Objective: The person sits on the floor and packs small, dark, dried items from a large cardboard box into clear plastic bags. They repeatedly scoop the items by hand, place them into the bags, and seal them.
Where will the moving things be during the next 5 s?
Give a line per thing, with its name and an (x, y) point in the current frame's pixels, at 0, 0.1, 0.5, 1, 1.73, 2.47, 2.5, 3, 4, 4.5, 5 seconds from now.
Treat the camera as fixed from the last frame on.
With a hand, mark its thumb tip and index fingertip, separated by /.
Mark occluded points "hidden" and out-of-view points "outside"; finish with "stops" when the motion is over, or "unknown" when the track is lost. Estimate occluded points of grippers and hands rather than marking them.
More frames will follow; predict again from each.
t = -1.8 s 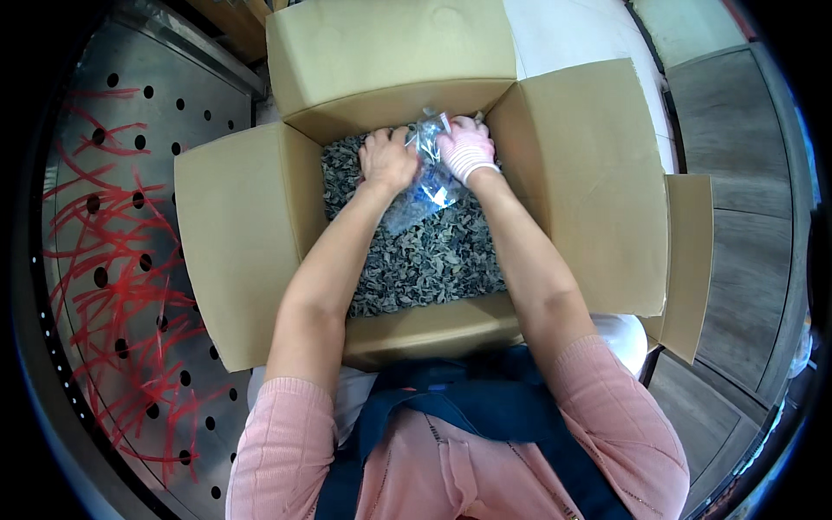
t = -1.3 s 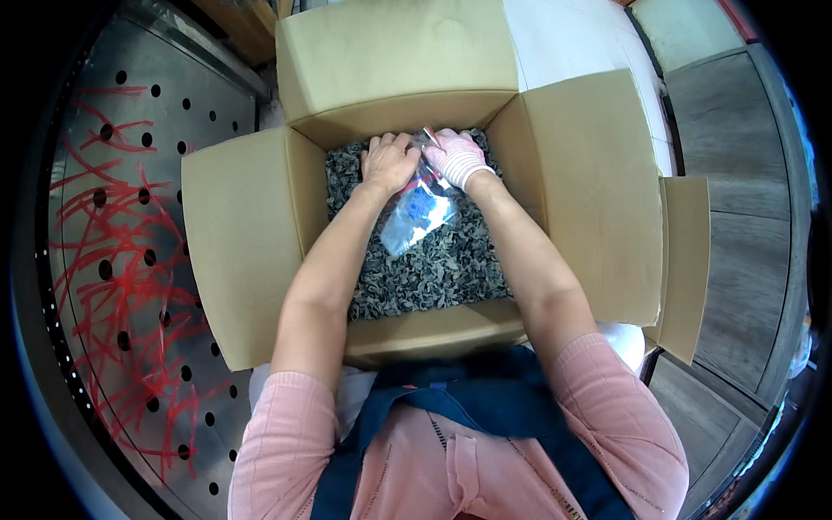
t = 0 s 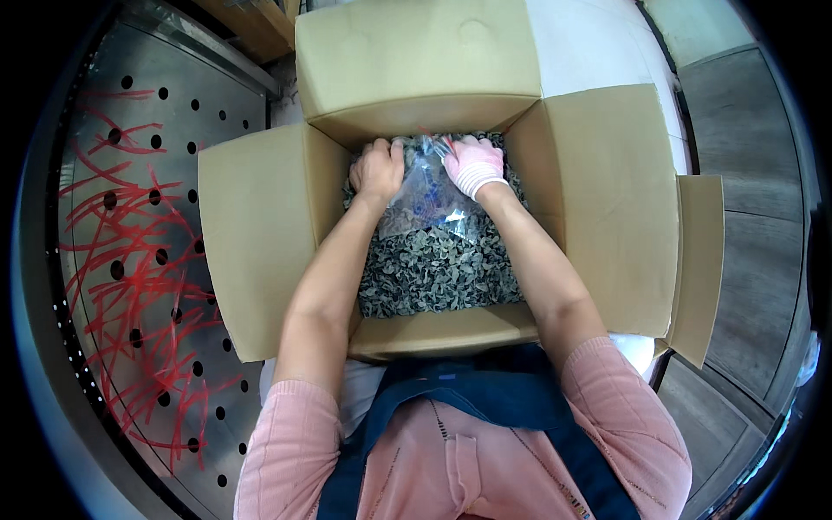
clear plastic bag with red strip: (429, 195) (430, 175) (433, 175) (447, 153) (428, 205) (444, 249) (446, 246) (448, 236) (472, 251) (487, 239) (481, 251)
clear plastic bag with red strip: (429, 195) (430, 174) (434, 174) (447, 156) (431, 215) (450, 284) (453, 283) (457, 298) (473, 301) (423, 188) (432, 197)
left hand: (402, 143)/(385, 151) (394, 140)/(374, 146) (393, 141)/(378, 147) (411, 126)/(420, 131) (420, 180)/(427, 171) (426, 234)/(408, 199) (432, 235)/(409, 196) (412, 237)/(397, 221) (439, 263)/(437, 261) (466, 309)/(465, 302) (473, 286)/(466, 282)
right hand: (448, 158)/(455, 152) (459, 138)/(465, 132) (464, 138)/(470, 140) (458, 131)/(458, 135) (439, 167)/(440, 178) (467, 222)/(473, 203) (473, 224)/(479, 204) (483, 218)/(496, 201) (469, 205)/(480, 202) (497, 144)/(491, 148) (471, 116)/(484, 118)

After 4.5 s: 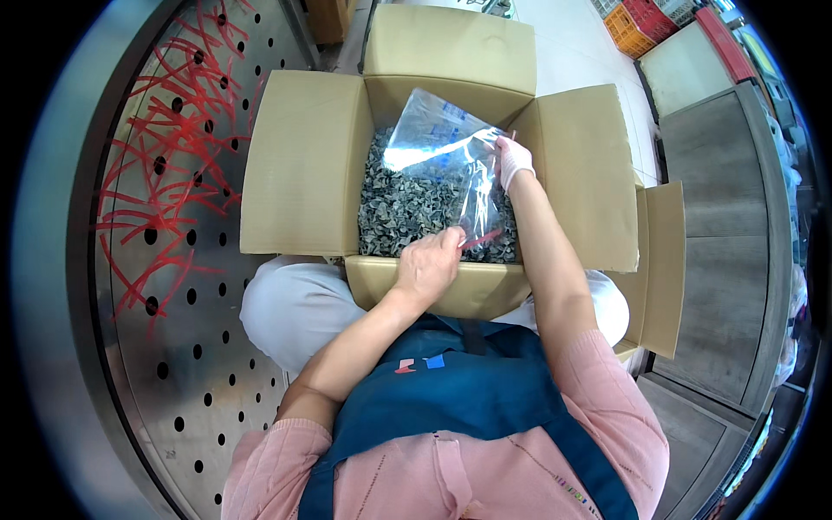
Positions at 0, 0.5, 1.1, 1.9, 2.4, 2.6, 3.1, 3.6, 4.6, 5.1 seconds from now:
clear plastic bag with red strip: (478, 201) (475, 198) (435, 149) (474, 164) (444, 152) (441, 161) (426, 160) (424, 159) (455, 166) (462, 162)
handful of dark dried pieces: hidden hidden hidden hidden hidden hidden hidden (436, 208) (479, 160) (471, 152)
left hand: (457, 246)/(458, 235) (465, 229)/(459, 223) (409, 154)/(414, 143) (462, 185)/(464, 173) (408, 153)/(418, 150) (401, 153)/(415, 143) (397, 151)/(416, 127) (397, 155)/(412, 131) (452, 172)/(465, 121) (455, 166)/(469, 116)
right hand: (495, 138)/(489, 141) (477, 117)/(486, 123) (459, 233)/(473, 245) (454, 179)/(456, 191) (460, 177)/(470, 179) (455, 183)/(465, 184) (432, 240)/(431, 182) (434, 237)/(421, 202) (481, 123)/(475, 120) (480, 119)/(475, 116)

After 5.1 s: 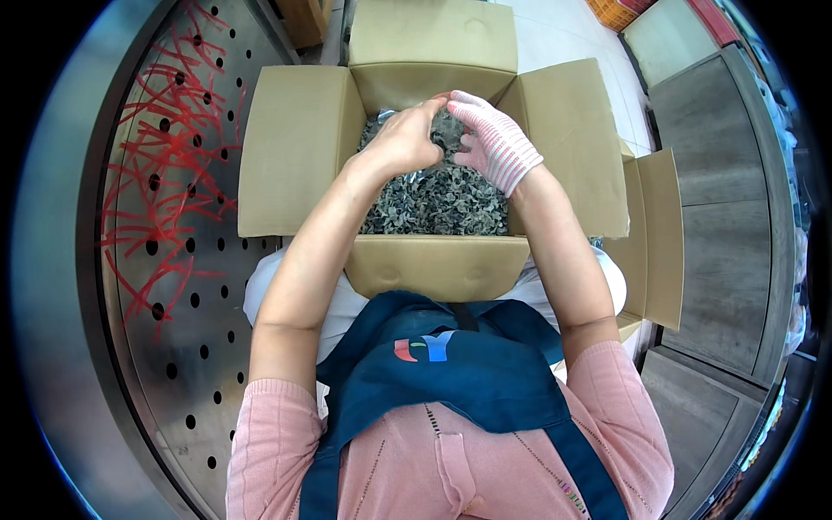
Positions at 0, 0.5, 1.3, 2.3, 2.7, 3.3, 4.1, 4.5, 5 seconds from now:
clear plastic bag with red strip: (439, 146) (447, 150) (483, 166) (495, 156) (499, 155) (508, 156) (505, 151) (498, 164) (485, 165)
left hand: (432, 151)/(442, 101) (428, 117)/(454, 108) (403, 188)/(393, 151) (443, 196)/(432, 163) (498, 175)/(495, 155) (485, 173)/(494, 162) (478, 153)/(486, 149) (449, 154)/(457, 125) (422, 237)/(412, 191)
right hand: (449, 102)/(448, 100) (443, 117)/(457, 125) (502, 122)/(501, 141) (524, 123)/(514, 124) (523, 125)/(513, 120) (518, 154)/(521, 155) (526, 158)/(531, 109) (525, 168)/(519, 118) (509, 172)/(497, 123)

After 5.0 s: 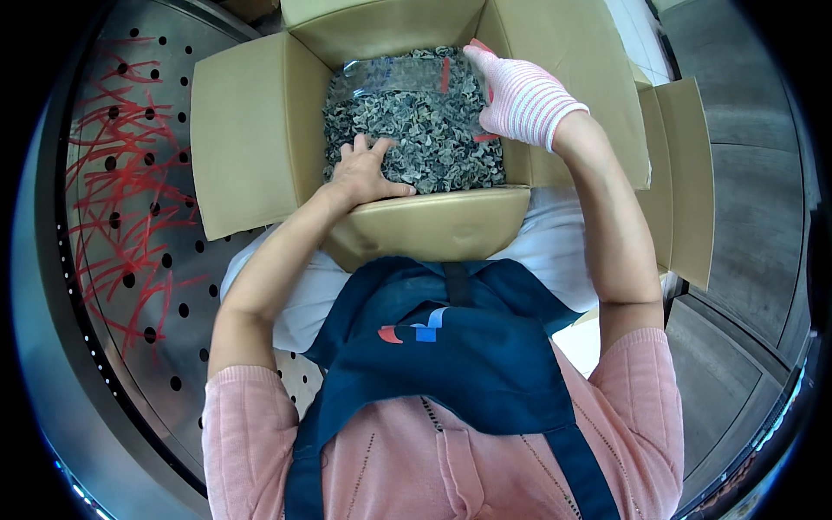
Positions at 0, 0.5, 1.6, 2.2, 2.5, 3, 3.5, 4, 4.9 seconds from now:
clear plastic bag with red strip: (462, 107) (460, 104) (472, 92) (474, 93) (470, 95) (466, 99) (471, 96) (474, 94) (483, 90)
left hand: (408, 195)/(393, 144) (422, 192)/(410, 153) (495, 28)/(481, 40) (394, 97)/(378, 90) (405, 184)/(359, 153) (409, 192)/(394, 152) (397, 152)/(393, 136) (491, 35)/(463, 23) (474, 49)/(480, 46)
right hand: (492, 112)/(470, 55) (488, 110)/(471, 53) (491, 99)/(491, 54) (501, 95)/(496, 44) (499, 98)/(491, 48) (492, 103)/(484, 52) (499, 100)/(491, 52) (494, 100)/(496, 65) (507, 88)/(505, 35)

